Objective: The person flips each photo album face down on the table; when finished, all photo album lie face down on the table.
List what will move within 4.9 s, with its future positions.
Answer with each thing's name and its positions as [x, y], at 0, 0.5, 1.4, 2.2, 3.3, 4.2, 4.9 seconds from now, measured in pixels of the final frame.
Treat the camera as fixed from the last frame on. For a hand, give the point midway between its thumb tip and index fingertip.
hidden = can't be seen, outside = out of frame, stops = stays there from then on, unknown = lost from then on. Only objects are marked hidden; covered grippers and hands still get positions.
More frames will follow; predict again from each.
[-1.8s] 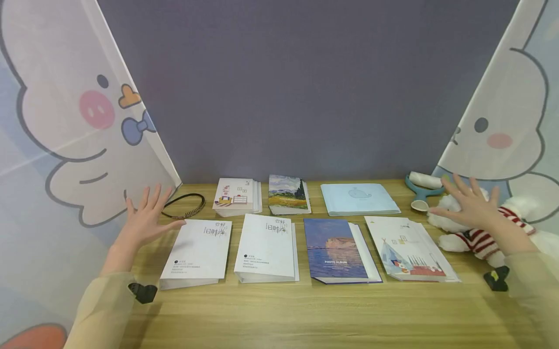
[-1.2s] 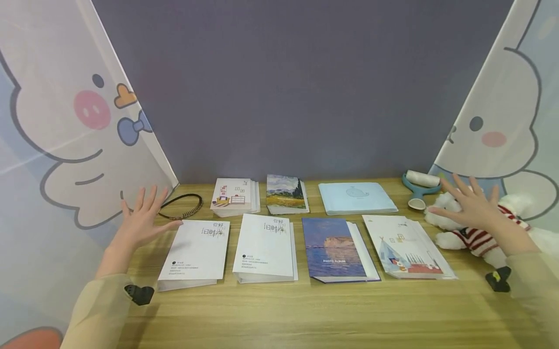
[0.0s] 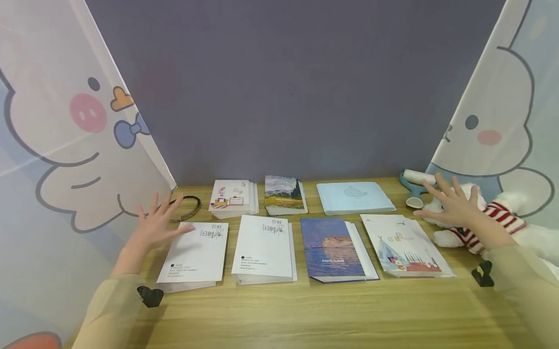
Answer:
right hand: [426, 196] [424, 191] [374, 188] [344, 191] [337, 206] [333, 209] [330, 204]

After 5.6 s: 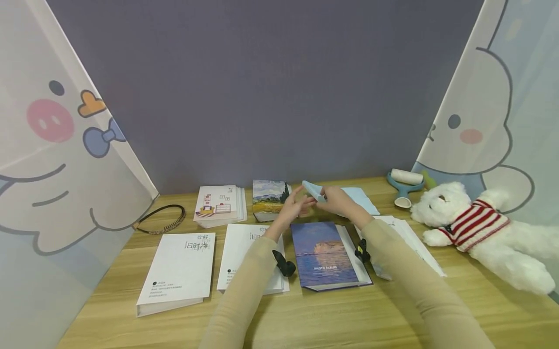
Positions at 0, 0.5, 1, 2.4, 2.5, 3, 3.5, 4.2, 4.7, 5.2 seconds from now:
left hand: [305, 191] [310, 194] [315, 195] [314, 211] [313, 211] [314, 211] [316, 212] [319, 213] [315, 209] [302, 196]
right hand: [319, 201] [321, 185] [330, 167] [369, 174] [371, 177] [373, 193] [375, 205] [371, 206] [372, 199] [352, 187]

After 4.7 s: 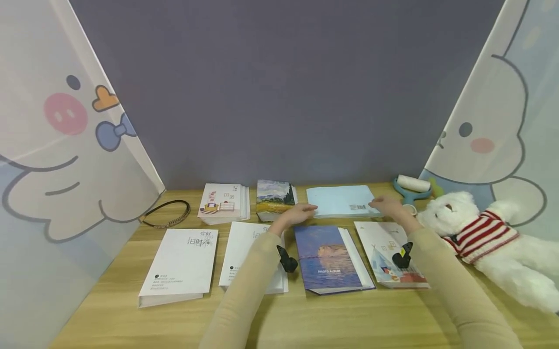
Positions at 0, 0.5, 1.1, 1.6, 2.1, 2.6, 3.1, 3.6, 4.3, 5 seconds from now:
left hand: [318, 211] [305, 197] [282, 192] [265, 196] [259, 202] [260, 205] [260, 197] [257, 193] [258, 188] [262, 186]
right hand: [376, 204] [356, 191] [316, 191] [288, 200] [285, 210] [286, 213] unknown

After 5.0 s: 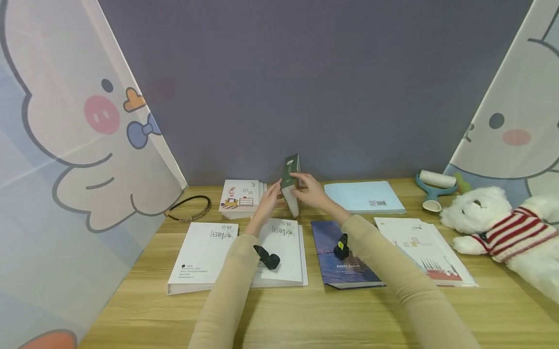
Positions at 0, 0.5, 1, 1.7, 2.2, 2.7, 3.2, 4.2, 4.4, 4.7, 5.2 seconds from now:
small landscape painting photo album: [292, 184] [299, 185] [300, 190] [297, 194] stops
left hand: [279, 182] [289, 193] [291, 202] [289, 206] [288, 207] [291, 210] [289, 206] [248, 189] [239, 191] [227, 196] [217, 201]
right hand: [290, 182] [297, 182] [307, 187] [310, 196] [312, 202] [312, 204] [311, 204] [275, 192] [266, 195] [257, 200] [254, 208]

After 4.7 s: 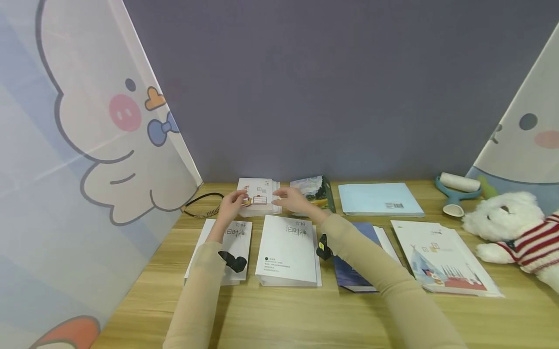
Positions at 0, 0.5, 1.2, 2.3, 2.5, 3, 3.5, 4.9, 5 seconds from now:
left hand: [241, 194] [231, 199] [234, 200] [231, 195] [233, 195] [238, 192] [240, 192] [249, 204] [249, 205]
right hand: [271, 199] [267, 206] [273, 202] [265, 200] [263, 203] [254, 196] [255, 187] [267, 189] [268, 190]

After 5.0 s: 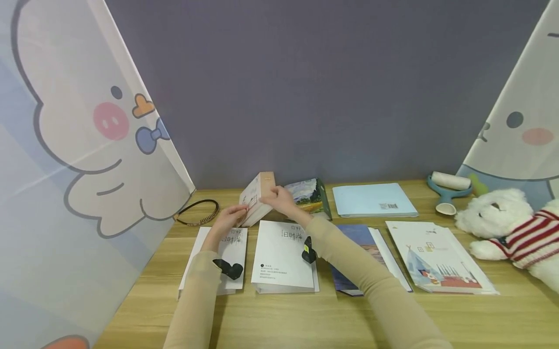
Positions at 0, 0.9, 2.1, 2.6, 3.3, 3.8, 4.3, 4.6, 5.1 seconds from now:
left hand: [243, 210] [242, 211] [240, 214] [240, 212] [272, 199] [323, 206] [377, 222] [404, 242] [405, 259]
right hand: [263, 194] [263, 212] [259, 214] [263, 210] [316, 200] [366, 213] [411, 237] [427, 258] [429, 274]

